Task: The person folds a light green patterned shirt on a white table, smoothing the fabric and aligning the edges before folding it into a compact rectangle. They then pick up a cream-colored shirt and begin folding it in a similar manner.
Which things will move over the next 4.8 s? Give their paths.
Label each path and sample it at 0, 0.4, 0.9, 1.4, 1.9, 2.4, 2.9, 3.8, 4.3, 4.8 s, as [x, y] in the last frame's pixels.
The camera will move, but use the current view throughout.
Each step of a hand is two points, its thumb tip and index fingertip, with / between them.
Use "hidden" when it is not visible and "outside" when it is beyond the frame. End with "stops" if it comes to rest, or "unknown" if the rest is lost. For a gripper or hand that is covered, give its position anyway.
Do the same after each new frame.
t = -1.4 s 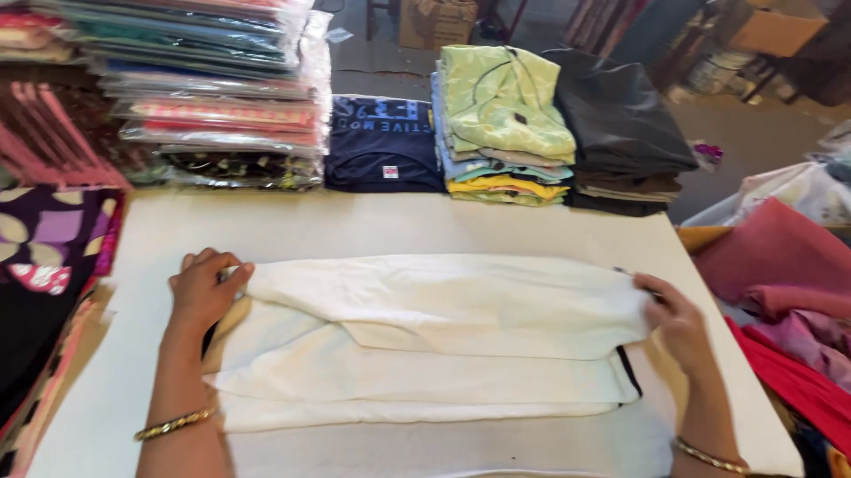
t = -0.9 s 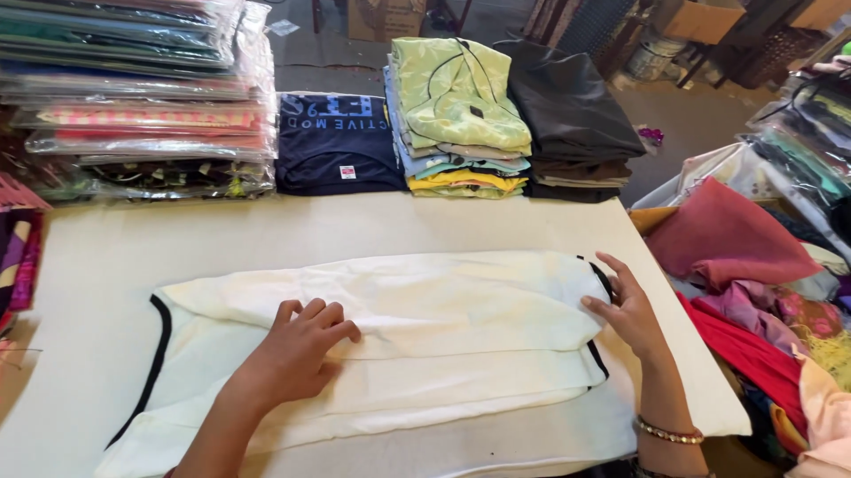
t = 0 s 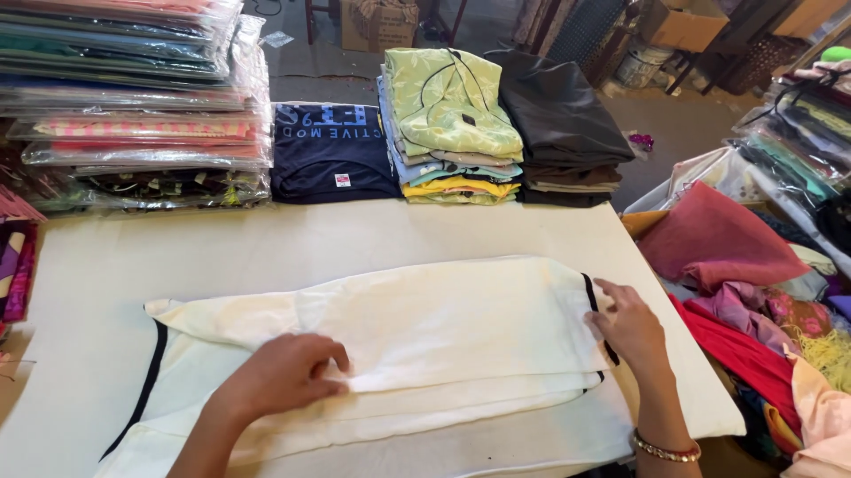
cream shirt with black trim: [386, 352] [387, 347] [385, 354] [380, 351] [388, 352] [414, 343] [398, 347] [395, 338] [400, 322] [406, 318]
left hand: [335, 385]/[338, 371] [351, 360]/[352, 297] [363, 396]/[379, 346] [355, 391]/[367, 389] [367, 366]/[379, 345] [346, 331]/[346, 287] [189, 304]/[191, 283] [187, 302]/[189, 283] [204, 277]/[195, 252] [192, 281]/[166, 239]
right hand: [587, 315]/[595, 283] [553, 254]/[565, 245] [574, 275]/[586, 243] [583, 283]/[583, 252] [584, 315]/[572, 263] [492, 313]/[483, 269] [538, 270]/[540, 259] [543, 256]/[549, 251] [538, 243]/[541, 236] [512, 257]/[518, 228]

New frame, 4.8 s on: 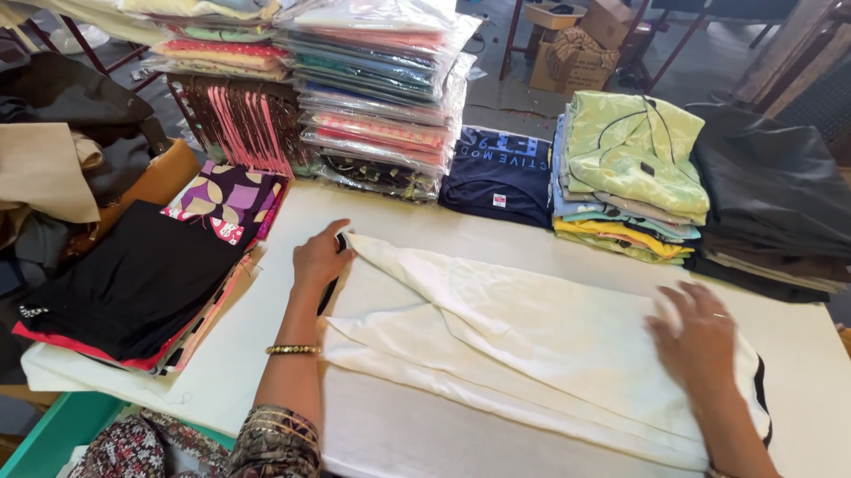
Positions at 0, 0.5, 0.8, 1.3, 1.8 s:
cream shirt with black trim: [519, 343] [499, 339] [499, 342] [514, 335] [511, 339]
left hand: [356, 256]/[348, 221] [464, 330]/[474, 287] [458, 338]/[472, 293] [497, 355]/[528, 311] [666, 463]/[688, 412]
right hand: [651, 318]/[666, 288] [587, 345]/[593, 303] [708, 365]/[745, 332] [710, 389]/[723, 326] [699, 377]/[737, 312]

